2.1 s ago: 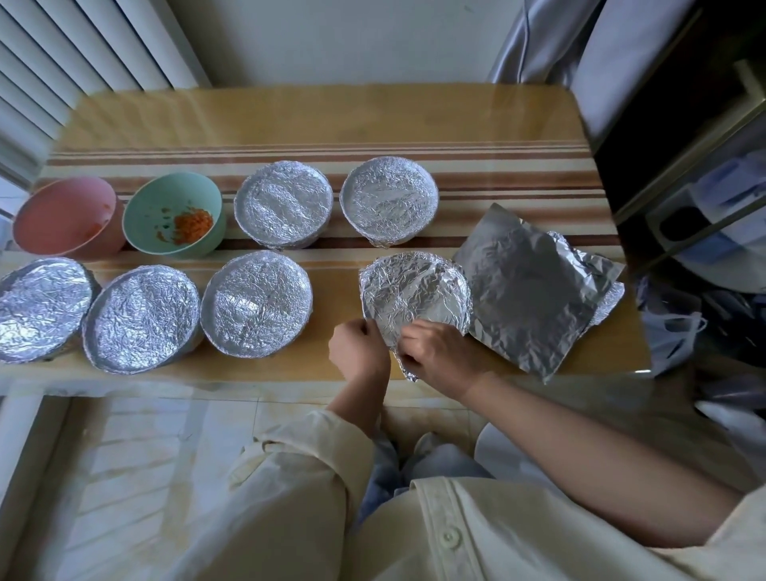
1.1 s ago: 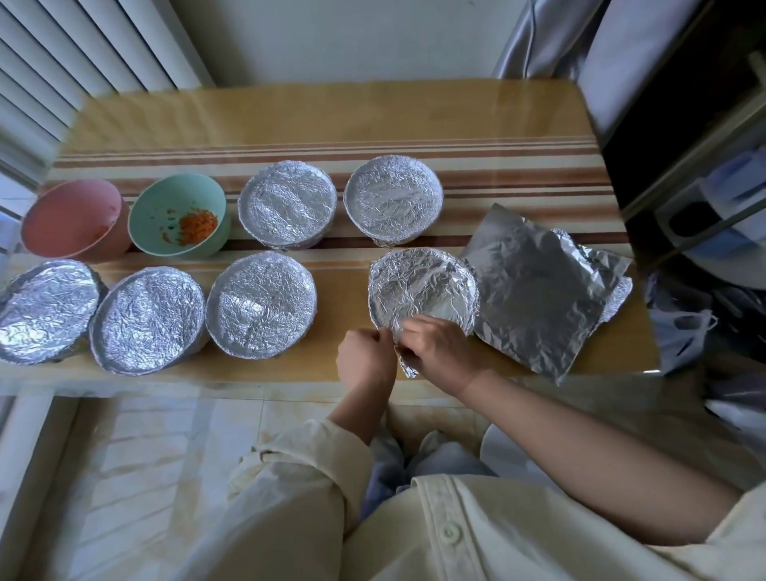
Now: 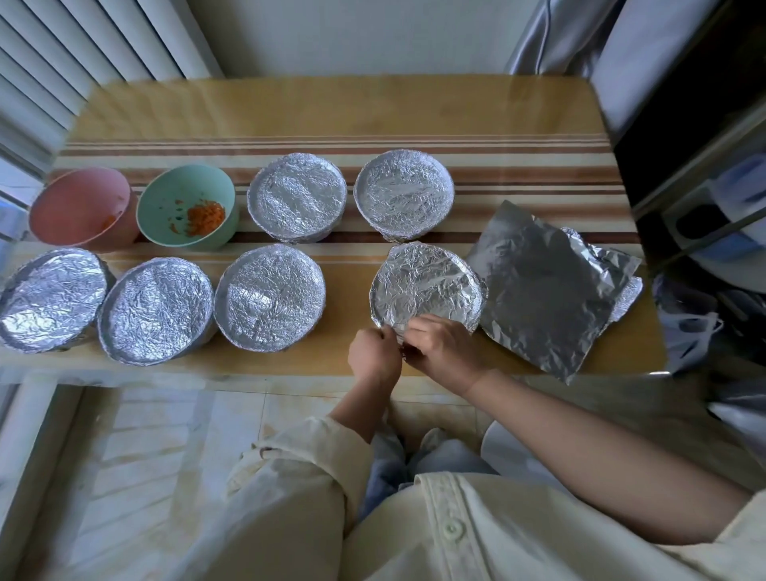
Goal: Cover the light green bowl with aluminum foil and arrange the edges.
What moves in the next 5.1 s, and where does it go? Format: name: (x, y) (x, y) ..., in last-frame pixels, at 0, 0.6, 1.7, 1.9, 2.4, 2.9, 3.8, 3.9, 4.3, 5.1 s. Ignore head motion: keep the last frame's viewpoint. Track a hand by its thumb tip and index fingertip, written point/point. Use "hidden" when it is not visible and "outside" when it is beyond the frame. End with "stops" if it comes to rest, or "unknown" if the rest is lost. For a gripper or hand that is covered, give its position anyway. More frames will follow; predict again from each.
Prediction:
left hand: (384, 324)/(394, 350) (371, 309)/(377, 335) (377, 320)/(384, 337) (378, 327)/(385, 344) (376, 325)/(384, 343) (384, 323)/(390, 348) (373, 326)/(378, 347) (370, 322)/(373, 342) (380, 322)/(380, 354) (377, 330)/(383, 352)
right hand: (411, 352)/(415, 350) (409, 353)/(411, 351) (397, 336)/(409, 349) (401, 336)/(417, 349) (398, 347)/(409, 346) (418, 350)/(419, 349) (398, 354)/(406, 346) (396, 358)/(405, 342) (410, 352)/(411, 347) (398, 357)/(400, 346)

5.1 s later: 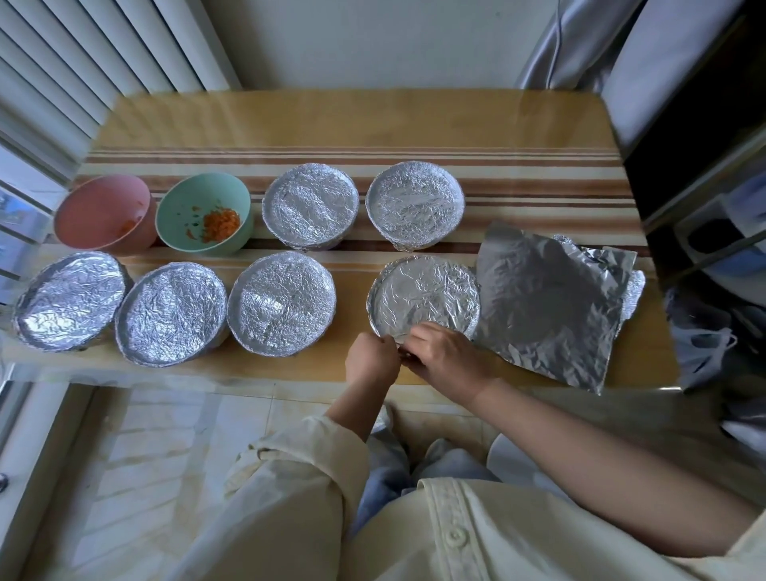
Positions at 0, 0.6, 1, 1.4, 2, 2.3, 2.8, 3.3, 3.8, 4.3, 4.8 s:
left hand: (386, 338)/(392, 360) (391, 347)/(405, 362) (389, 347)/(401, 363) (381, 344)/(396, 357) (394, 344)/(405, 367) (381, 337)/(392, 357) (403, 340)/(408, 370) (402, 337)/(406, 363) (382, 333)/(388, 349) (384, 330)/(390, 345) (390, 320)/(380, 340)
right hand: (407, 365)/(408, 354) (412, 363)/(418, 362) (405, 365)/(413, 359) (415, 365)/(417, 361) (411, 365)/(415, 362) (414, 379)/(418, 356) (420, 361)/(419, 358) (415, 358)/(417, 359) (425, 367)/(425, 354) (421, 355)/(424, 359) (413, 358)/(416, 359)

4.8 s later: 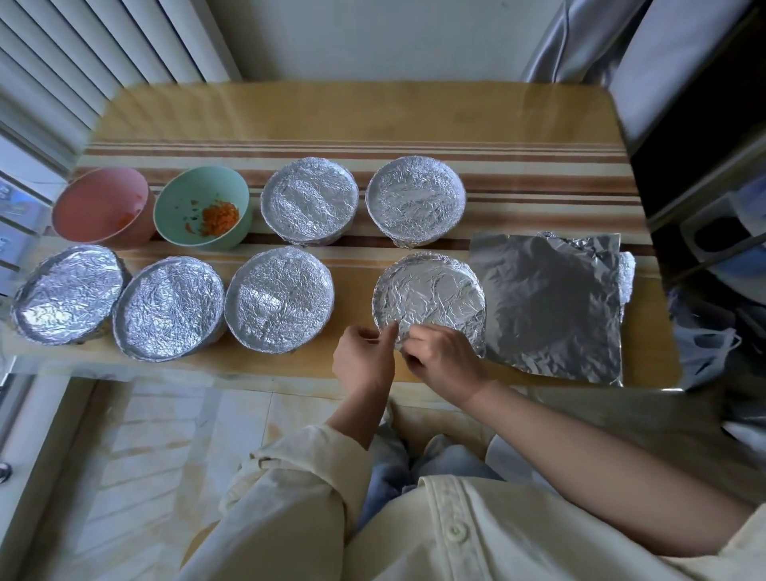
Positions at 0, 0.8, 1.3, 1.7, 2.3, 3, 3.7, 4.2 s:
left hand: (389, 317)/(378, 338) (394, 324)/(395, 362) (402, 337)/(410, 358) (404, 344)/(420, 353) (391, 332)/(404, 348) (396, 344)/(409, 359) (381, 332)/(395, 355) (396, 335)/(405, 362)

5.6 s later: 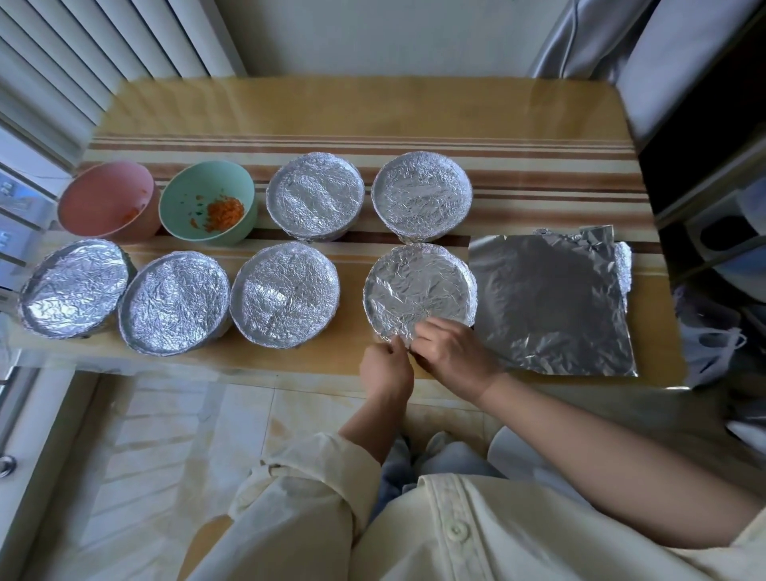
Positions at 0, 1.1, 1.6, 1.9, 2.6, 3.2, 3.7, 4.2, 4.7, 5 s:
foil-covered bowl: (420, 296) (431, 298) (430, 303) (429, 303) (432, 301) stops
left hand: (395, 338)/(405, 364) (385, 332)/(391, 348) (382, 326)/(386, 344) (376, 324)/(380, 343) (403, 335)/(408, 357) (382, 329)/(390, 346) (395, 341)/(407, 358) (394, 344)/(408, 361) (387, 336)/(397, 351) (387, 337)/(396, 349)
right hand: (417, 341)/(424, 354) (419, 357)/(420, 356) (414, 369)/(422, 350) (423, 356)/(426, 357) (417, 362)/(424, 359) (421, 360)/(427, 359) (418, 360)/(423, 358) (412, 364)/(420, 359) (414, 367)/(422, 352) (421, 362)/(423, 359)

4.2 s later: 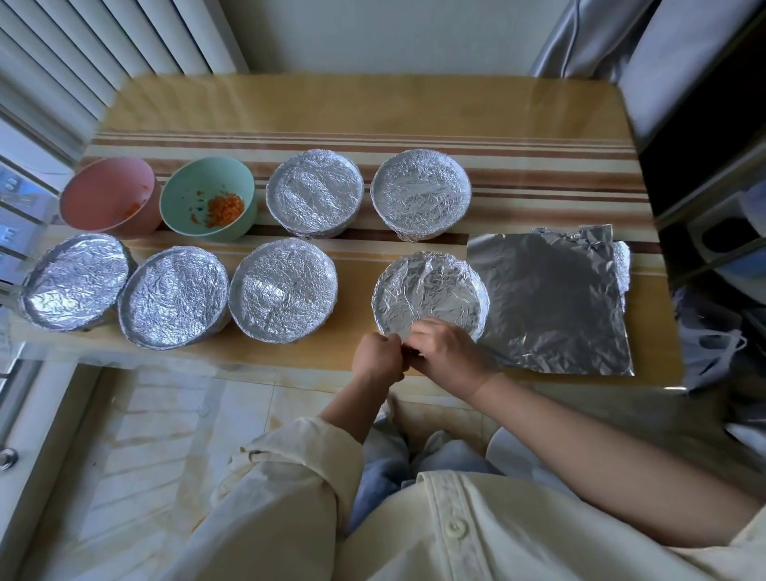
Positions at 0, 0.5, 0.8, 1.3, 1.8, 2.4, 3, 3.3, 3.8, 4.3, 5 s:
left hand: (391, 341)/(405, 357) (385, 333)/(394, 347) (384, 334)/(393, 346) (392, 335)/(405, 357) (384, 336)/(398, 356) (393, 333)/(406, 360) (388, 325)/(386, 362) (384, 290)/(374, 296) (377, 280)/(391, 277) (390, 275)/(398, 274) (395, 272)/(401, 287)
right hand: (409, 360)/(416, 356) (411, 364)/(419, 348) (418, 358)/(420, 355) (413, 352)/(421, 353) (411, 367)/(418, 349) (418, 353)/(419, 353) (399, 363)/(407, 353) (473, 273)/(479, 267) (456, 268)/(450, 257) (436, 256)/(424, 255) (421, 255)/(407, 250)

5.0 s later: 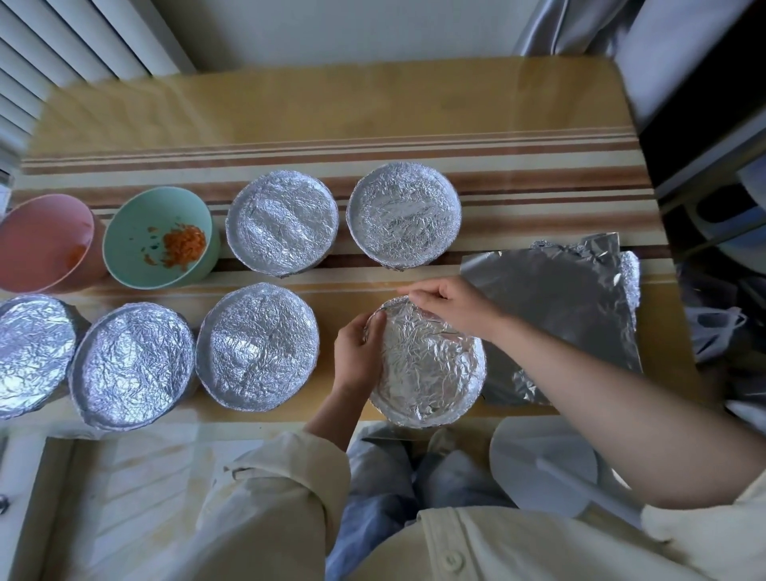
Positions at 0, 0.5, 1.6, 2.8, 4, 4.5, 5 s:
foil-covered bowl: (425, 359) (425, 359) (418, 356) (416, 359) (409, 355) stops
left hand: (382, 312)/(391, 326) (375, 313)/(382, 334) (356, 339)/(375, 349) (352, 343)/(372, 360) (344, 358)/(357, 348) (352, 347)/(375, 351) (346, 349)/(370, 348)
right hand: (410, 294)/(395, 287) (416, 292)/(406, 281) (445, 299)/(432, 305) (457, 312)/(445, 312) (465, 323)/(462, 347) (457, 311)/(450, 333) (450, 307)/(443, 299)

